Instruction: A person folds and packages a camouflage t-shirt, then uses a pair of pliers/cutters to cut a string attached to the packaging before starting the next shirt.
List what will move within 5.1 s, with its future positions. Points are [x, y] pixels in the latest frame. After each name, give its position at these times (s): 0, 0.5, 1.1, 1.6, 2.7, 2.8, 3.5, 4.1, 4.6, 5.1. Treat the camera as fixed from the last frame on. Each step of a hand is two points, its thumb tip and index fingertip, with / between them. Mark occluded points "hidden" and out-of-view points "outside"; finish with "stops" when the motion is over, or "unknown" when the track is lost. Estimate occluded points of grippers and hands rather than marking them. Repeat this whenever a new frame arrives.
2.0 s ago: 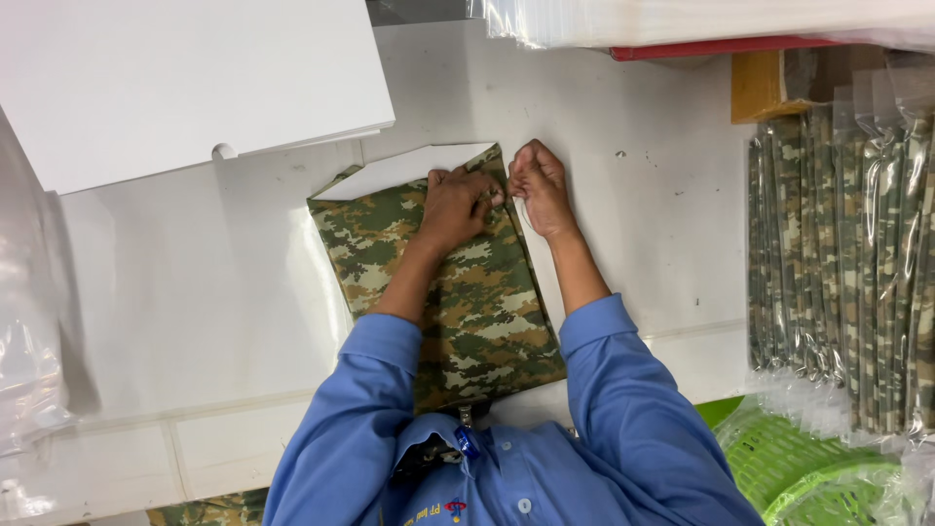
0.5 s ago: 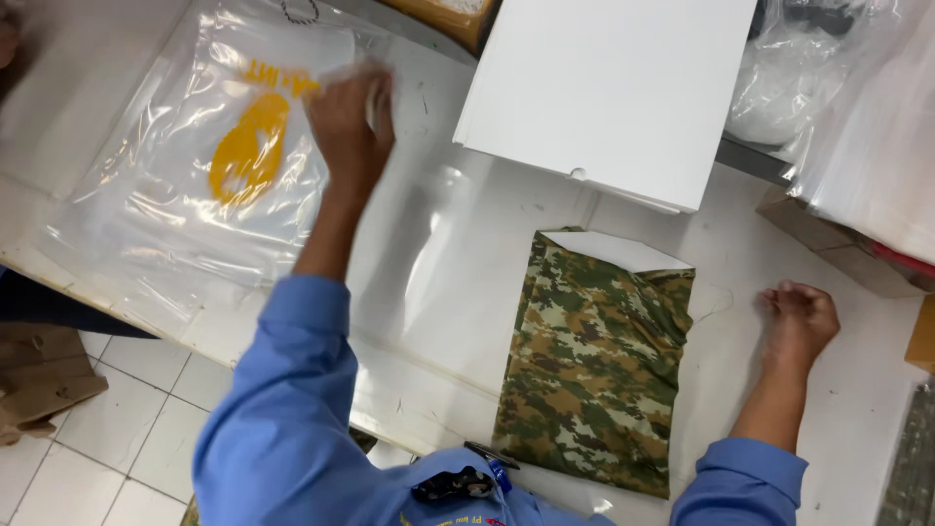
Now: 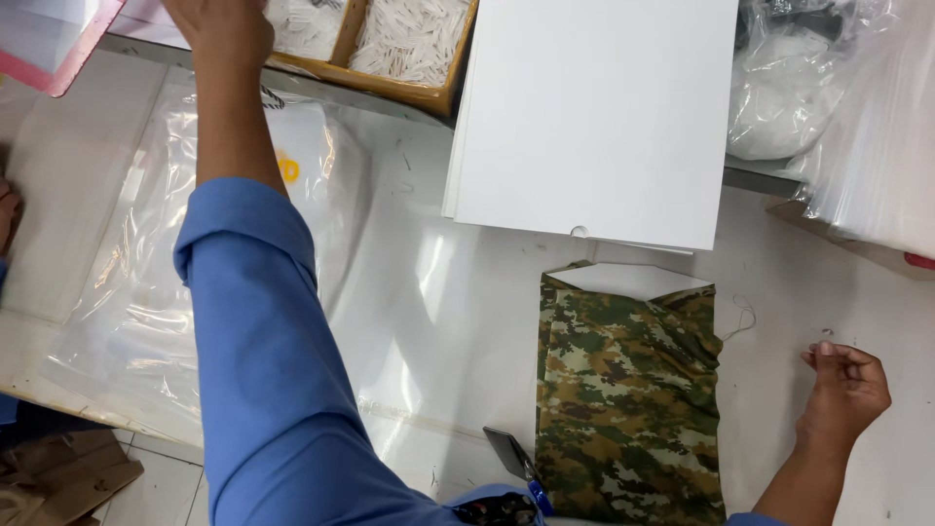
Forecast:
folded camouflage t-shirt with white cardboard insert: [628, 397] [628, 397] [628, 397] [634, 398] [598, 392] stops
green thread snips with braided cord: hidden hidden [932, 477] [788, 362] [835, 373] [812, 371] [774, 336] [776, 332] [864, 357] [724, 508]
right hand: [829, 351]/[834, 357] [624, 408]/[606, 386] [868, 466]/[850, 437] [769, 360]/[778, 342] [831, 384]/[828, 367] [811, 378]/[807, 365] [764, 334]/[764, 329] [772, 338]/[766, 333] [833, 345]/[833, 335] outside/[627, 464]

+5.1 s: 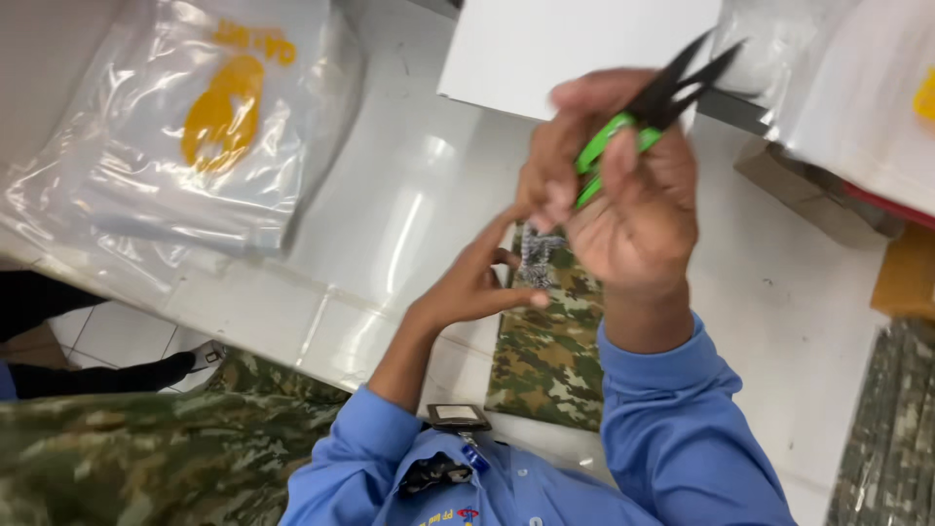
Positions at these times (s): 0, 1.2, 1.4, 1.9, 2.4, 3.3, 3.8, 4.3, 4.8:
folded camouflage t-shirt with white cardboard insert: [552, 333] [569, 320] [565, 322] [559, 314] [561, 310] [634, 284] [626, 286] [626, 299] [619, 324]
green thread snips with braided cord: [640, 124] hidden hidden hidden hidden hidden hidden hidden outside
clear plastic bag with yellow emblem: [877, 88] [877, 88] [877, 88] [877, 88] [877, 88] [877, 88] [877, 88] [877, 88] outside
left hand: [537, 308]/[510, 232] [522, 230]/[526, 212] [549, 236]/[547, 211] [533, 230]/[522, 224] [530, 220]/[521, 198] [556, 288]/[537, 289] [528, 289]/[521, 275] [519, 342]/[510, 343] [697, 304]/[693, 302]
right hand: [631, 147]/[574, 107] [720, 230]/[723, 220] [659, 264]/[677, 237] [675, 234]/[664, 247] [661, 266]/[679, 259] [672, 363]/[680, 351] [623, 397]/[653, 396] [601, 390]/[622, 345] [887, 134]/[922, 124]

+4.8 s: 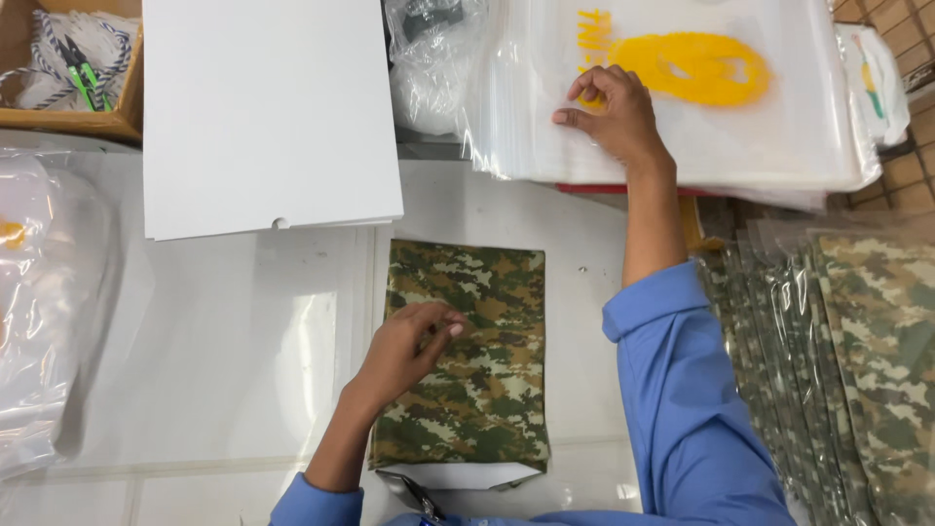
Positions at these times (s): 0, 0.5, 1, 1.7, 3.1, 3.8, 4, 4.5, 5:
clear plastic bag with yellow emblem: [679, 76] [669, 131] [440, 346] [415, 379] [453, 359] [484, 376] [493, 385] [501, 335] [506, 291]
left hand: [460, 336]/[463, 333] [590, 219]/[546, 168] [327, 341]/[314, 311] outside/[352, 472] [406, 483]/[406, 480] [420, 500]/[406, 490] [408, 509]/[361, 467] [428, 473]/[441, 476] [429, 421]/[449, 418]
right hand: [558, 126]/[578, 110] [556, 238]/[558, 217] [557, 356]/[560, 338] [372, 511]/[364, 511] [427, 455]/[428, 442] [467, 445]/[462, 446] [424, 464]/[421, 470] [524, 412]/[537, 401] [575, 384]/[607, 379]

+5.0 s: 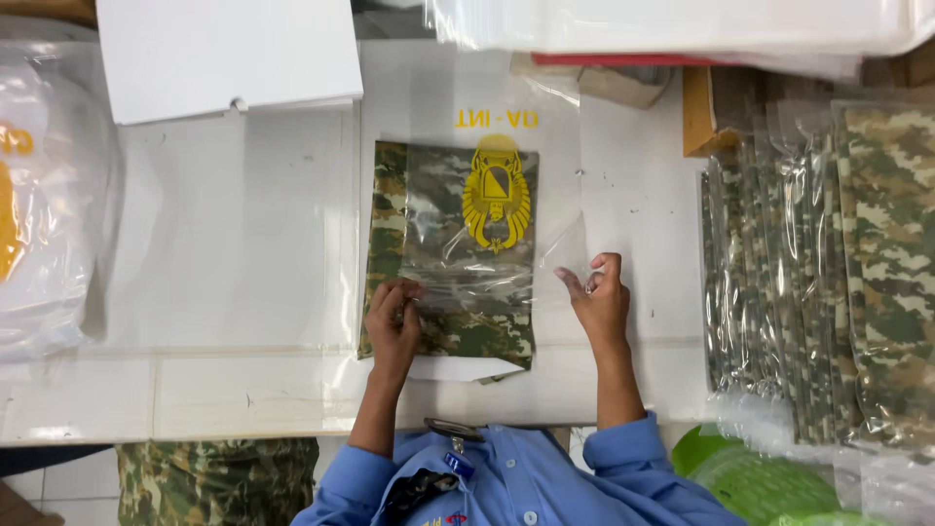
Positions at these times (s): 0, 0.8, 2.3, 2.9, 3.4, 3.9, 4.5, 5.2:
clear plastic bag with yellow emblem: [494, 190] [466, 101] [466, 95] [465, 100] [430, 110] [443, 131] [421, 136] [404, 137]
left hand: [406, 308]/[424, 305] [388, 98]/[391, 74] [394, 124]/[404, 109] [387, 145]/[381, 130] [338, 168]/[328, 151] [354, 175]/[342, 164] [316, 199]/[308, 201] [331, 207]/[316, 204]
right hand: [561, 283]/[596, 279] [554, 122]/[555, 99] [547, 124]/[534, 114] [539, 165]/[544, 163] [497, 164]/[500, 164] [492, 241]/[492, 243] [327, 195]/[335, 161] [327, 216]/[315, 206]

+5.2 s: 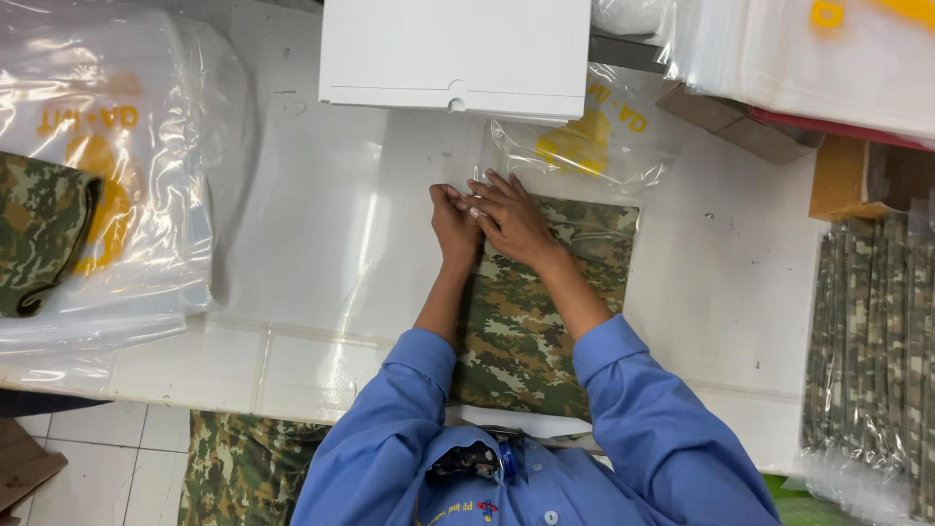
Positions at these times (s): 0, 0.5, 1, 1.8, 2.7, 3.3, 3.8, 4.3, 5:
folded camouflage t-shirt with white cardboard insert: [541, 311] [541, 311] [541, 311] [562, 284] outside hidden hidden hidden hidden
clear plastic bag with yellow emblem: [573, 158] [515, 190] [568, 262] [563, 310] outside hidden hidden hidden hidden
unfolded camouflage t-shirt: [241, 468] [241, 468] [241, 468] [241, 468] [241, 468] [241, 468] [264, 495] [281, 466] [274, 495]
left hand: [471, 212]/[458, 207] [448, 284]/[449, 270] [465, 361]/[475, 353] [514, 341]/[504, 334] outside [438, 491]/[448, 478] outside outside outside
right hand: [478, 223]/[466, 210] [614, 259]/[612, 256] [638, 396]/[636, 401] [627, 403]/[636, 368] outside [604, 422]/[604, 410] [287, 448]/[292, 428] [337, 454]/[353, 422] [337, 475]/[350, 477]

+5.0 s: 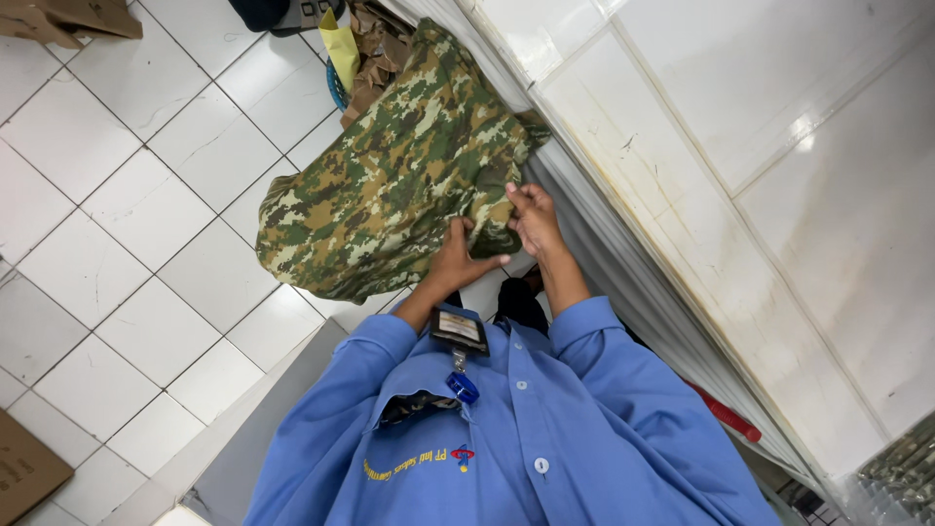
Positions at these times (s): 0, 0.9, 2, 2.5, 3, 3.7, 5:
unfolded camouflage t-shirt: [394, 183] [411, 189] [419, 218] hidden outside [903, 220] [915, 463]
left hand: [501, 260]/[472, 233] [467, 194]/[457, 192] [392, 244]/[396, 243] [239, 519]/[286, 434] [841, 136]/[769, 151] [703, 144]/[658, 147] unknown
right hand: [512, 195]/[515, 207] [515, 234]/[528, 235] [553, 155]/[549, 164] outside unknown

